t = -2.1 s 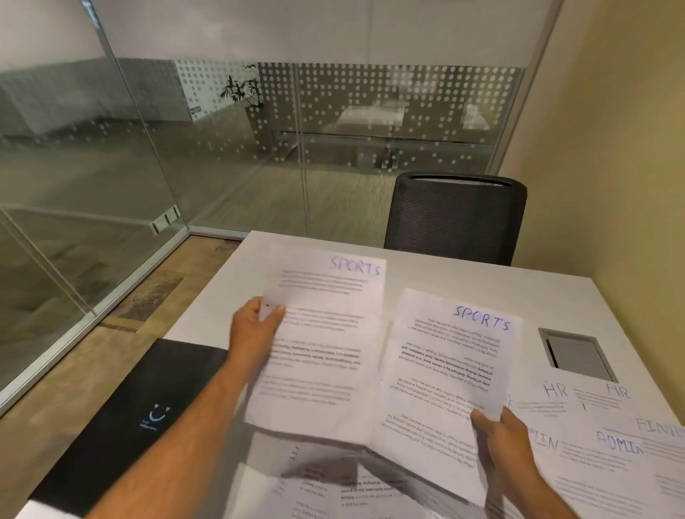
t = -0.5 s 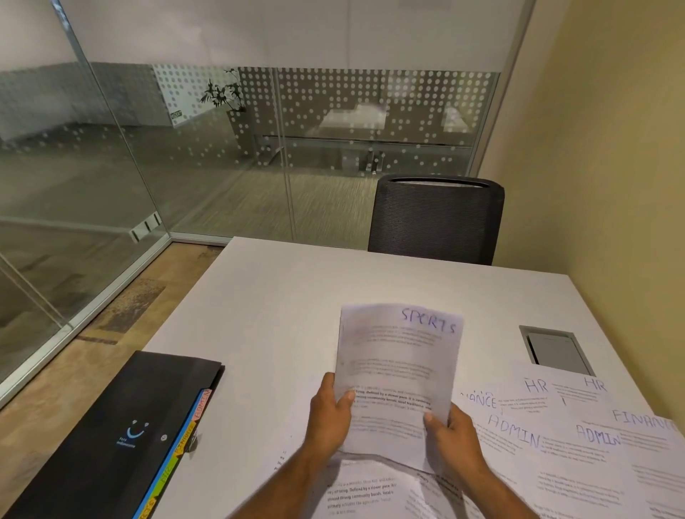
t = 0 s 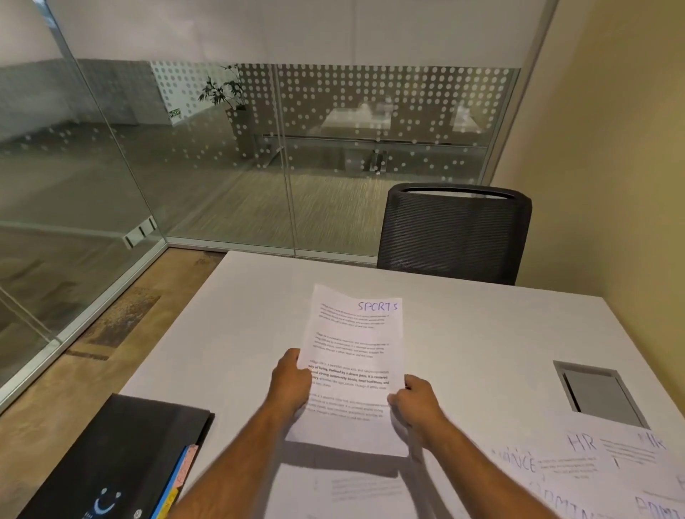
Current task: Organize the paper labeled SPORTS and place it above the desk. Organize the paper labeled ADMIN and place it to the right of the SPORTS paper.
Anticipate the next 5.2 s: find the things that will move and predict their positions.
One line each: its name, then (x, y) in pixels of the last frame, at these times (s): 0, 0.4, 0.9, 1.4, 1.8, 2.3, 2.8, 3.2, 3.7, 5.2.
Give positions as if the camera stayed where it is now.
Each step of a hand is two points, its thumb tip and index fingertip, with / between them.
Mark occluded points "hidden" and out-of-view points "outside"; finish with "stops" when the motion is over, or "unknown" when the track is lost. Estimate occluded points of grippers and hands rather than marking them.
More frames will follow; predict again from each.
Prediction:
papers labeled SPORTS: (351, 369) (323, 330) (313, 330) (317, 320) (311, 324) stops
left hand: (313, 367)/(317, 358) (285, 320)/(290, 309) (279, 325)/(275, 307) (314, 330)/(297, 310) (336, 382)/(312, 348) outside/(365, 464) outside outside outside outside
right hand: (396, 406)/(384, 395) (356, 347)/(352, 340) (335, 337)/(342, 332) (326, 338)/(355, 321) (340, 390)/(373, 355) outside/(440, 481) outside outside outside outside

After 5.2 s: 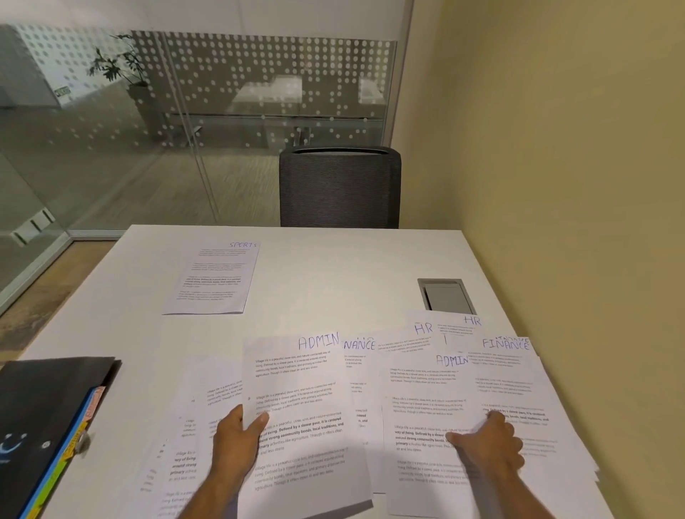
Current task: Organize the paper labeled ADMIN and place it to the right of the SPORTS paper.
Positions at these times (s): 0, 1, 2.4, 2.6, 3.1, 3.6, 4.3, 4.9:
papers labeled ADMIN: (303, 423) (294, 416) (322, 380) (273, 385) (235, 385) (235, 389) (249, 386) (243, 387)
sheet labeled ADMIN: (430, 426) (453, 373) hidden hidden hidden hidden hidden hidden
sheet labeled FINANCE: (361, 396) (361, 396) (361, 396) (361, 396) (295, 420) (273, 400) stops
sheet labeled HR: (405, 348) (405, 348) (405, 348) (405, 348) (405, 348) (371, 396) (346, 416) (324, 396)
left hand: (264, 417)/(263, 410) (259, 409)/(258, 403) (277, 384)/(279, 378) (232, 389)/(233, 385) (193, 397)/(185, 388) (197, 400)/(189, 392) (210, 397)/(204, 388) (206, 400)/(198, 392)
right hand: (444, 439)/(491, 425) (495, 377)/(491, 374) (361, 386)/(361, 374) (353, 422)/(373, 405) (318, 476)/(329, 436) (343, 469)/(367, 442) (380, 435)/(409, 408) (351, 430)/(352, 436)

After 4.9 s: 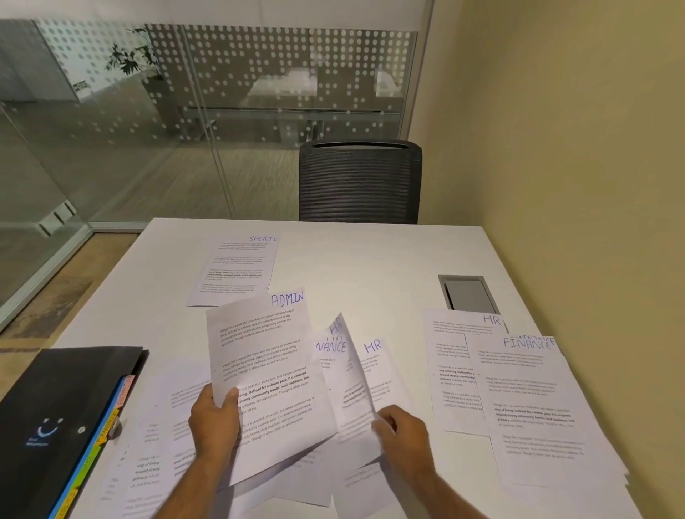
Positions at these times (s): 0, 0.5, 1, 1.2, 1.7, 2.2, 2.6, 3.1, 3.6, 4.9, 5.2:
papers labeled ADMIN: (269, 380) (279, 379) (288, 378) (294, 379) (304, 379) (319, 379) (330, 380) (333, 386) (337, 382) (275, 361) (235, 375)
sheet labeled ADMIN: hidden hidden hidden (549, 408) (530, 411) (493, 423) (497, 423) (526, 363) (410, 363) hidden hidden
sheet labeled HR: (380, 412) (380, 412) (380, 412) (380, 412) (380, 412) hidden hidden hidden hidden (379, 415) (398, 413)
sheet labeled HR: (458, 369) (455, 370) (430, 380) (416, 377) (437, 337) stops
sheet labeled FINANCE: (533, 412) (533, 412) (525, 416) (476, 414) (441, 424) (430, 413) (430, 413) (430, 413) (430, 413) (430, 413) (463, 403)
left hand: (234, 392)/(227, 384) (245, 388)/(237, 379) (254, 385)/(246, 375) (261, 386)/(252, 375) (270, 386)/(263, 377) (285, 386)/(278, 380) (295, 386)/(289, 381) (299, 387)/(292, 381) (319, 370)/(316, 365) (240, 373)/(235, 365) (202, 390)/(188, 385)
right hand: (376, 425)/(378, 431) (398, 429)/(427, 397) (456, 420)/(494, 408) (419, 443)/(443, 406) (450, 437)/(482, 412) (496, 439)/(542, 439) (506, 439)/(538, 434) (576, 385)/(572, 387) (449, 367)/(448, 369) (387, 465)/(403, 434) (409, 432)/(433, 395)

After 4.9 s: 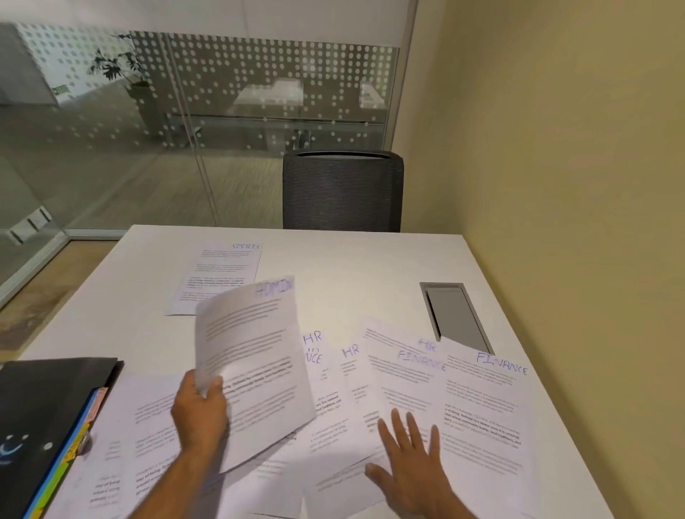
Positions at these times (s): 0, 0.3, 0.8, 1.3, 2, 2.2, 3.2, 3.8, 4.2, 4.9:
papers labeled ADMIN: (254, 369) (213, 384) (208, 385) (202, 387) (232, 384) (282, 381) (371, 381) (366, 386) (364, 392) (354, 397)
sheet labeled ADMIN: hidden hidden hidden hidden hidden hidden (86, 477) (86, 477) (86, 477) (150, 453)
sheet labeled HR: (158, 444) (158, 444) (158, 444) (158, 444) (158, 444) (158, 444) (270, 417) (282, 423) stops
sheet labeled FINANCE: (300, 444) (300, 444) (300, 444) (332, 421) (344, 420) (366, 393) stops
sheet labeled HR: (326, 401) (326, 401) (364, 408) (397, 402) hidden hidden hidden hidden hidden hidden
sheet labeled HR: (359, 423) (377, 419) (409, 390) (416, 384) (416, 384) (416, 384) hidden hidden hidden hidden
sheet labeled FINANCE: (407, 407) (440, 407) (449, 404) stops
sheet labeled FINANCE: hidden hidden hidden hidden hidden (67, 450) (67, 450) (178, 447) (188, 441) (232, 436)
left hand: (218, 382)/(213, 375) (177, 400)/(163, 396) (174, 400)/(161, 396) (171, 402)/(155, 395) (198, 396)/(187, 383) (246, 384)/(240, 368) (280, 427)/(244, 396) (188, 438)/(143, 425) (182, 439)/(160, 430) (162, 435)/(126, 428)
right hand: (367, 473)/(384, 441) (389, 439)/(413, 401) (368, 451)/(403, 433) (346, 442)/(367, 424) (370, 401)/(381, 383) (332, 379)/(349, 357) (396, 391)/(401, 384) (391, 397)/(397, 389) (388, 402)/(394, 395) (380, 406)/(386, 400)

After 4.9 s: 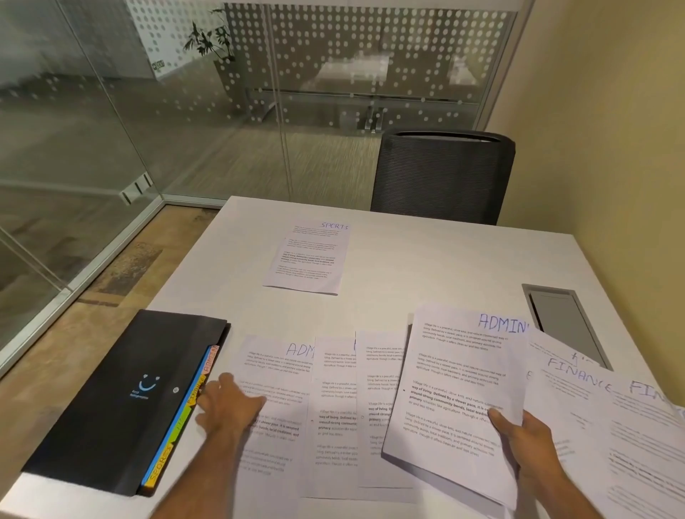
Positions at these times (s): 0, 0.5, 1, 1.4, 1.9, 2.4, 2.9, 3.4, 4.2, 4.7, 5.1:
papers labeled ADMIN: (456, 398) (445, 402) (433, 383) (448, 385) (433, 371) (407, 387) (408, 376) (407, 373) (265, 315) (251, 324) (250, 324)
sheet labeled ADMIN: (270, 417) (273, 416) (253, 313) (377, 374) (453, 381) hidden hidden hidden hidden hidden hidden
sheet labeled HR: (380, 407) (380, 407) hidden hidden hidden hidden hidden hidden (365, 403) (353, 346) (353, 346)
sheet labeled FINANCE: (516, 408) (516, 408) (516, 408) (516, 408) (516, 408) (516, 408) (516, 408) (516, 408) (516, 408) (434, 415) (404, 414)
left hand: (268, 399)/(237, 387) (243, 391)/(242, 397) (208, 296)/(209, 303) (329, 337)/(331, 330) (379, 357)/(379, 344) (372, 381)/(357, 361) (371, 381)/(351, 359) (373, 387)/(356, 363) (242, 337)/(223, 328) (230, 345)/(210, 336) (229, 347)/(208, 337)
right hand: (490, 414)/(492, 408) (476, 416)/(477, 408) (474, 398)/(464, 397) (459, 393)/(444, 391) (461, 387)/(460, 369) (441, 407)/(441, 382) (437, 403)/(452, 372) (430, 399)/(442, 370) (340, 477)/(362, 442) (359, 475)/(375, 409) (365, 479)/(358, 459)

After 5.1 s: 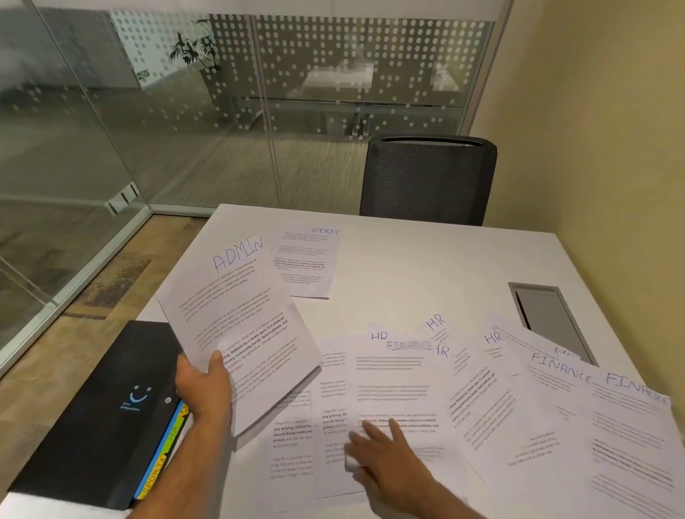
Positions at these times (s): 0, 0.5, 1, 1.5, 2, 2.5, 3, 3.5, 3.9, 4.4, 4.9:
papers labeled ADMIN: (242, 330) (246, 331) (246, 334) (241, 337) (236, 338) (232, 343) (222, 335) (205, 328) (221, 332) (222, 332) (238, 332)
sheet labeled HR: (337, 412) (337, 412) (337, 412) (337, 412) (337, 412) (342, 342) (327, 343) (350, 343) (368, 343) (365, 340) (329, 338)
sheet labeled FINANCE: (396, 412) (348, 437) (340, 433) (340, 432) (349, 424) (348, 422) (336, 424) (346, 422) (378, 424) (366, 418) (338, 417)
left hand: (221, 354)/(200, 345) (228, 353)/(207, 344) (227, 357)/(208, 347) (222, 361)/(202, 353) (215, 361)/(195, 354) (209, 366)/(190, 359) (199, 362)/(179, 354) (187, 355)/(167, 348) (202, 358)/(181, 350) (202, 359)/(180, 352) (216, 356)/(198, 350)
right hand: (361, 480)/(353, 461) (366, 449)/(382, 403) (372, 436)/(404, 396) (364, 435)/(401, 398) (377, 427)/(398, 398) (383, 419)/(394, 401) (369, 424)/(377, 402) (378, 402)/(383, 405) (413, 416)/(419, 404) (405, 405)/(425, 376) (372, 401)/(371, 375)

